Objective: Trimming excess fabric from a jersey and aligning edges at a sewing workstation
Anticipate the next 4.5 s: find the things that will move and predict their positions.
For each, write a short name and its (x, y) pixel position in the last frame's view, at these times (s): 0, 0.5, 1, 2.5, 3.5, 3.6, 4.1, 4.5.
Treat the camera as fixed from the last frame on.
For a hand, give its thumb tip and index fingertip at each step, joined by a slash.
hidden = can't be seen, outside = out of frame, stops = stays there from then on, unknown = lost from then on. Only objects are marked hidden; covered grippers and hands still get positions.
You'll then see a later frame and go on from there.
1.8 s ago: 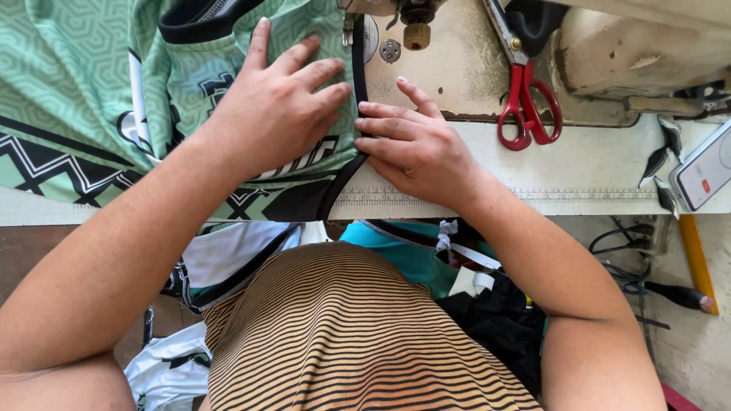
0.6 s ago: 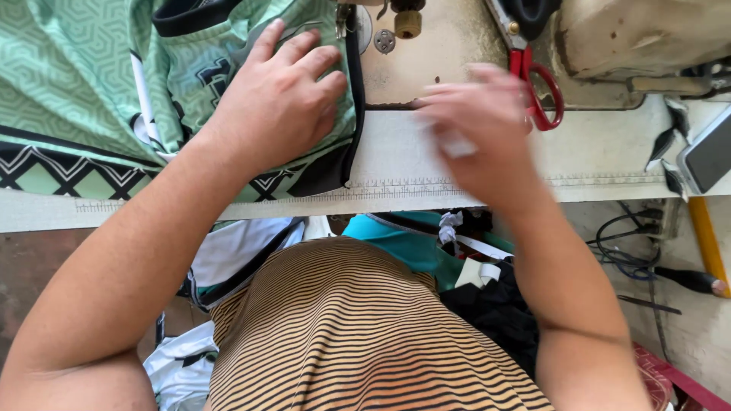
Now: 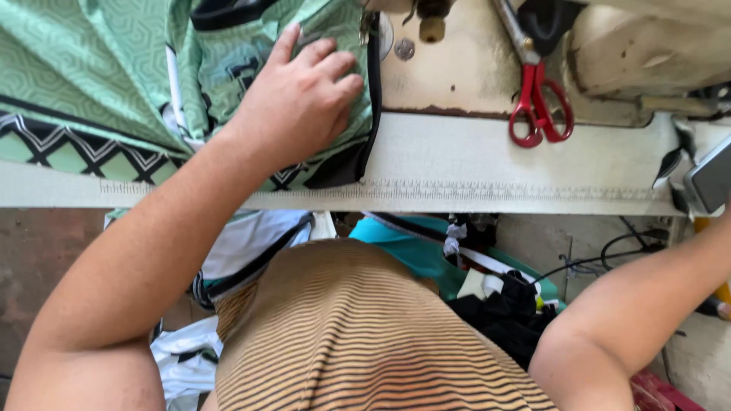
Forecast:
green patterned jersey: (171, 86) (188, 90) (177, 103) (197, 88) (185, 82) (185, 81) (184, 75) (177, 79)
left hand: (343, 108)/(349, 88) (386, 186)/(360, 167) (464, 306)/(445, 320) (367, 134)/(365, 101) (362, 120)/(358, 92) (358, 126)/(364, 113) (356, 130)/(362, 111) (345, 115)/(361, 109)

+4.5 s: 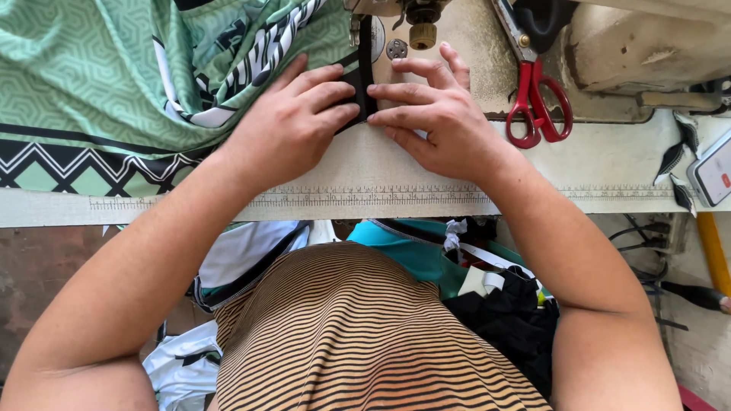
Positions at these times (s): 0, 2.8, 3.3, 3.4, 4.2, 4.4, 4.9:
green patterned jersey: (160, 86) (73, 35) outside outside (57, 65) (49, 90) (77, 120)
red-handled scissors: (530, 71) (530, 71) (530, 71) (530, 71) (521, 83) (454, 186) (369, 202)
left hand: (339, 116)/(356, 109) (333, 13)/outside outside unknown

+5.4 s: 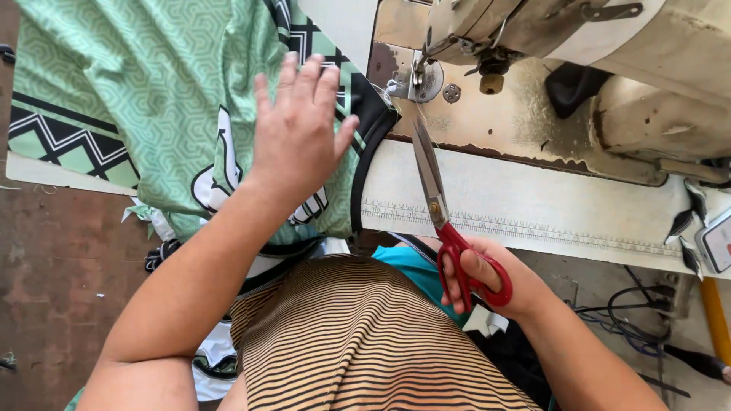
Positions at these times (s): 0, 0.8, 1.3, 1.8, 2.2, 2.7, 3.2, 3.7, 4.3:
green patterned jersey: (194, 114) (198, 132) (194, 122) (193, 114) (198, 115) (275, 108) (197, 88) (197, 92) (214, 98)
red-handled scissors: (443, 226) (437, 244) (414, 210) (562, 136) (570, 123) stops
left hand: (361, 127)/(335, 72) (360, 185)/(340, 112) (363, 184)/(341, 110) (322, 122)/(320, 129) (324, 112)/(339, 111) (331, 26)/(330, 23) unknown
right hand: (464, 256)/(448, 275) (444, 284)/(464, 289) (403, 248)/(437, 254) (541, 180)/(555, 167) (315, 245)/(324, 245) (385, 246)/(379, 253) (394, 234)/(382, 233) (430, 245)/(427, 222) (557, 162)/(573, 155)

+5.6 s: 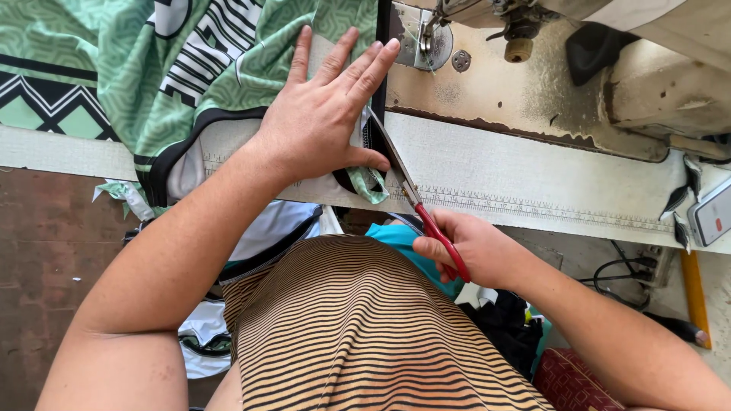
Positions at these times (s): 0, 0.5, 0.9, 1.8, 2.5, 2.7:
green patterned jersey: (188, 80) (183, 82) (137, 62) (194, 106) stops
red-handled scissors: (417, 205) (412, 192) (435, 223) (427, 245) (425, 230) (427, 234)
left hand: (389, 173)/(393, 46) (390, 171)/(392, 45) (266, 100)/(252, 67) (363, 158)/(369, 137) (364, 167)/(369, 145) (361, 170)/(369, 153)
right hand: (414, 242)/(427, 248) (412, 222)/(426, 234) (440, 242)/(448, 268) (419, 279)/(431, 284) (410, 270)/(436, 277) (414, 276)/(438, 281)

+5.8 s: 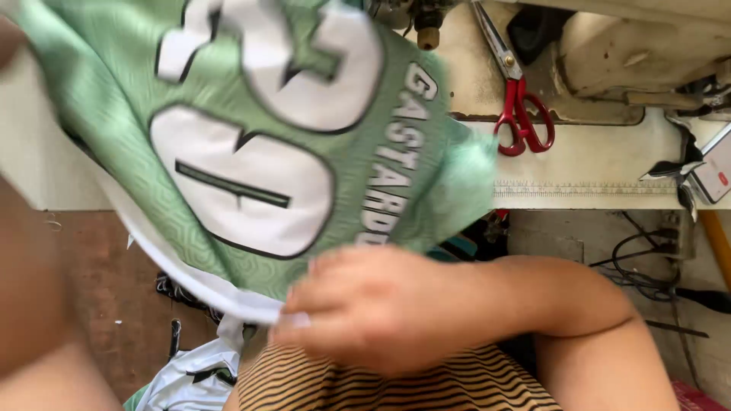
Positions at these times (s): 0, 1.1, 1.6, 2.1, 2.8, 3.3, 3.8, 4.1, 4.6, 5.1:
green patterned jersey: (268, 143) (190, 100) (184, 86) (201, 97) (216, 107) (161, 82) stops
black fabric strip: hidden hidden hidden hidden hidden (539, 156) (345, 95) (426, 258) (311, 133) (333, 132)
left hand: (159, 21)/outside (323, 82)/(308, 56) (321, 15)/outside (354, 72)/(330, 14) (381, 91)/(357, 25) (478, 186)/(462, 185) (328, 76)/(322, 91) (430, 293)/(442, 294) (258, 15)/(343, 18) (349, 78)/(385, 73)
right hand: (315, 331)/(276, 329) (428, 73)/(420, 63) (445, 69)/(462, 76) unknown

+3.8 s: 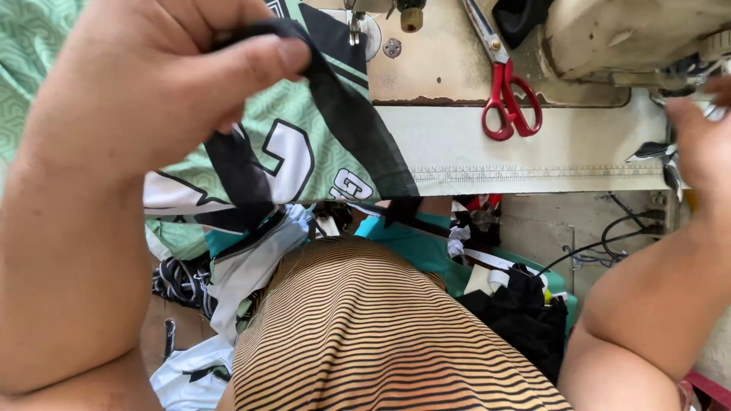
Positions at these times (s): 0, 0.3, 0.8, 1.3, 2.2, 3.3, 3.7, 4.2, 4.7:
green patterned jersey: (268, 137) (268, 137) (268, 137) (268, 137) (268, 137) (268, 137) (176, 59) (180, 67) (185, 67)
black fabric strip: (320, 80) (408, 244) (286, 121) (313, 122) (373, 112) (337, 91) (344, 107) (336, 109) (340, 105)
left hand: (301, 61)/(297, 76) (400, 273)/(417, 276) outside (325, 63)/(363, 59) (365, 110)/(345, 84) (313, 12)/(307, 2) (323, 20)/(320, 16) (335, 30)/(334, 23) (337, 57)/(326, 29)
right hand: (648, 98)/(695, 68) (432, 243)/(407, 227) (372, 261)/(338, 260) (368, 196)/(361, 172) (348, 132)/(357, 61) (368, 134)/(354, 129) (352, 100)/(346, 97) (340, 105)/(335, 104) (346, 122)/(347, 102)

